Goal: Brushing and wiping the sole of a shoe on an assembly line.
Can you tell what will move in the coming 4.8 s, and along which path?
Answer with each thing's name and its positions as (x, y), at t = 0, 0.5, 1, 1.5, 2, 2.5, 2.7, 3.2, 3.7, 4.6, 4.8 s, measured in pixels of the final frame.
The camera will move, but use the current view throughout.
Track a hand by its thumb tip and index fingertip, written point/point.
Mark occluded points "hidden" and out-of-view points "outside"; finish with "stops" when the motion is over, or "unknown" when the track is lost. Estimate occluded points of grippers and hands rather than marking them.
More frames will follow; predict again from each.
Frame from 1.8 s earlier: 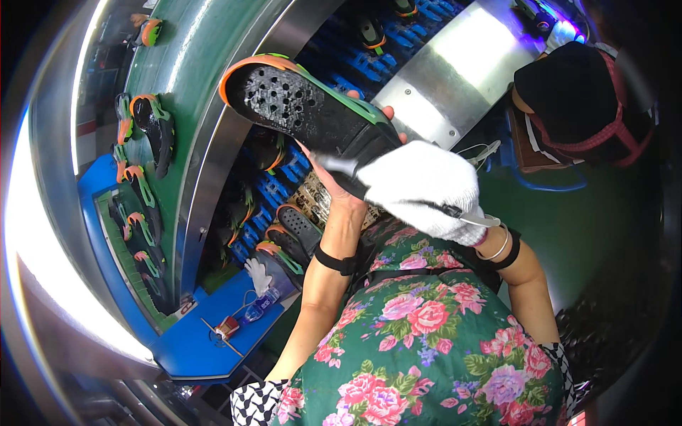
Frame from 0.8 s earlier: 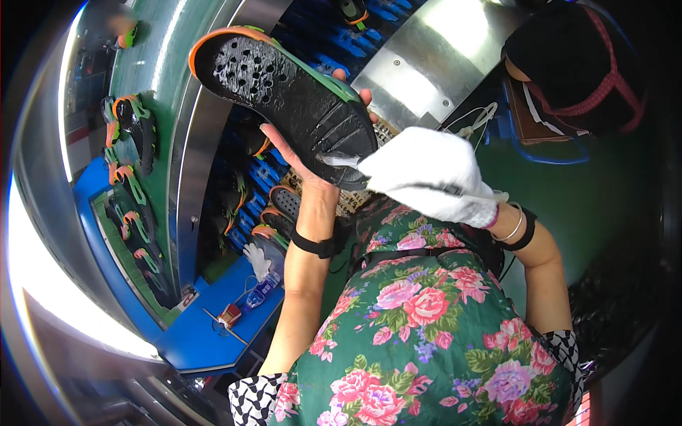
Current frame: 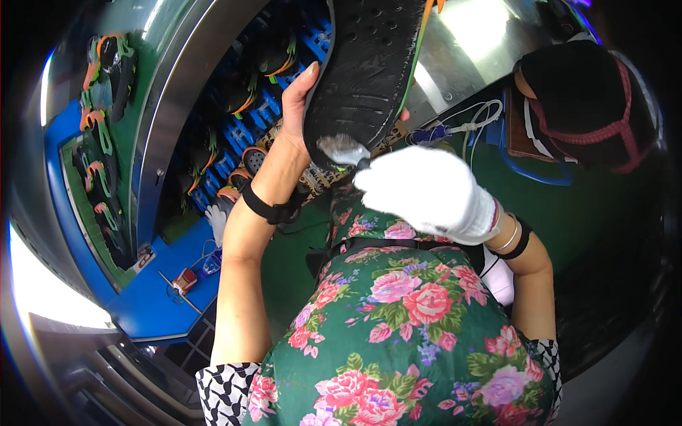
black shoe sole with orange and green trim: (368, 69) (411, 76) (406, 75) (372, 71) (282, 62) outside stops
black shoe sole with orange and green trim: hidden hidden hidden hidden hidden hidden hidden hidden hidden (377, 92) (379, 72)
glue brush with hose: (362, 161) (365, 183) (369, 176) (399, 95) (464, 100) (443, 100) (458, 95) (467, 83) (482, 61) (427, 56) (414, 23)
left hand: (302, 60)/(384, 58) (341, 71)/(382, 73) (342, 69)/(386, 75) (317, 68)/(380, 66) (200, 142)/(319, 59) (145, 43)/outside unknown
right hand: (387, 206)/(367, 197) (396, 225)/(376, 214) (399, 210)/(383, 205) (423, 114)/(413, 98) (478, 118)/(482, 116) (459, 112)/(455, 104) (473, 106)/(470, 98) (479, 99)/(478, 91) (491, 75)/(489, 64) (449, 79)/(444, 61) (436, 62)/(432, 35)

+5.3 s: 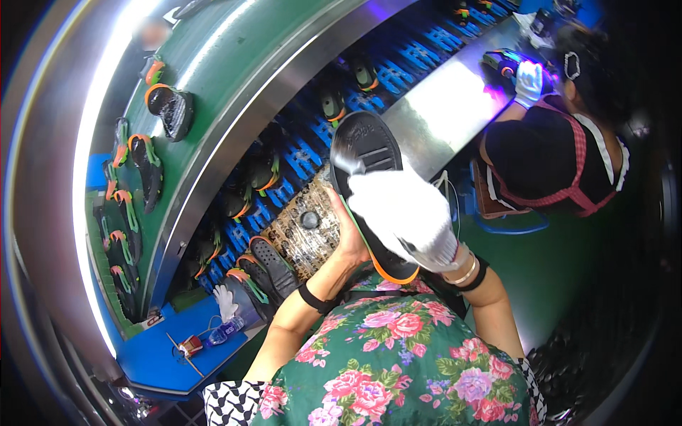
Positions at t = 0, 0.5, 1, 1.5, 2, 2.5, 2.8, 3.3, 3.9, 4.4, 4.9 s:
black shoe sole with orange and green trim: (371, 192) (347, 190) (339, 177) (330, 170) (314, 157) (312, 151) (315, 148) (317, 142) (319, 135) (326, 134) (326, 134)
glue brush with hose: (360, 176) (359, 172) (357, 202) (370, 198) (362, 215) (374, 211) (381, 208) (385, 215) (389, 214) (381, 218) (396, 205)
left hand: (322, 187)/(373, 172) (306, 191)/(356, 175) (317, 198)/(357, 186) (281, 178)/(364, 166) (262, 179)/(346, 151) (267, 170)/(343, 145) (276, 161)/(349, 146) (276, 154)/(350, 143) (266, 154)/(352, 137) (265, 156)/(357, 129) (264, 158)/(356, 121)
right hand: (373, 213)/(360, 198) (383, 219)/(371, 200) (374, 237)/(366, 224) (382, 236)/(376, 225) (384, 244)/(378, 234) (391, 238)/(388, 233) (398, 234)/(397, 227) (402, 235)/(401, 228) (403, 240)/(402, 235) (399, 247)/(394, 238) (414, 235)/(412, 227)

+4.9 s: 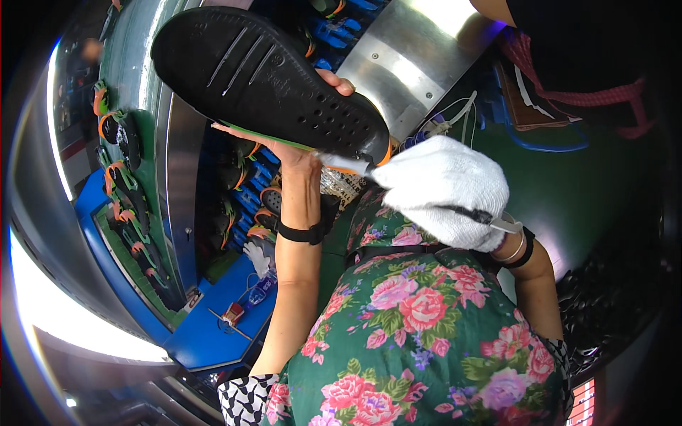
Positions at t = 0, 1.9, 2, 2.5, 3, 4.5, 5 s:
black shoe sole with orange and green trim: (272, 91) (314, 65) (320, 66) (363, 76) (359, 91) (358, 99) (331, 80)
glue brush with hose: (370, 170) (386, 149) (375, 183) (362, 164) (370, 166) (320, 88) (327, 105)
left hand: (215, 141)/(301, 63) (221, 91)/(344, 44) (224, 80)/(349, 39) (284, 49)/(381, 64) (299, 53)/(378, 70) (316, 122)/(379, 94) (293, 102)/(375, 66)
right hand: (402, 208)/(393, 203) (410, 192)/(402, 189) (410, 218)/(397, 213) (391, 201)/(371, 193) (399, 169)/(394, 165) (371, 147)/(335, 123) (366, 151)/(339, 138)

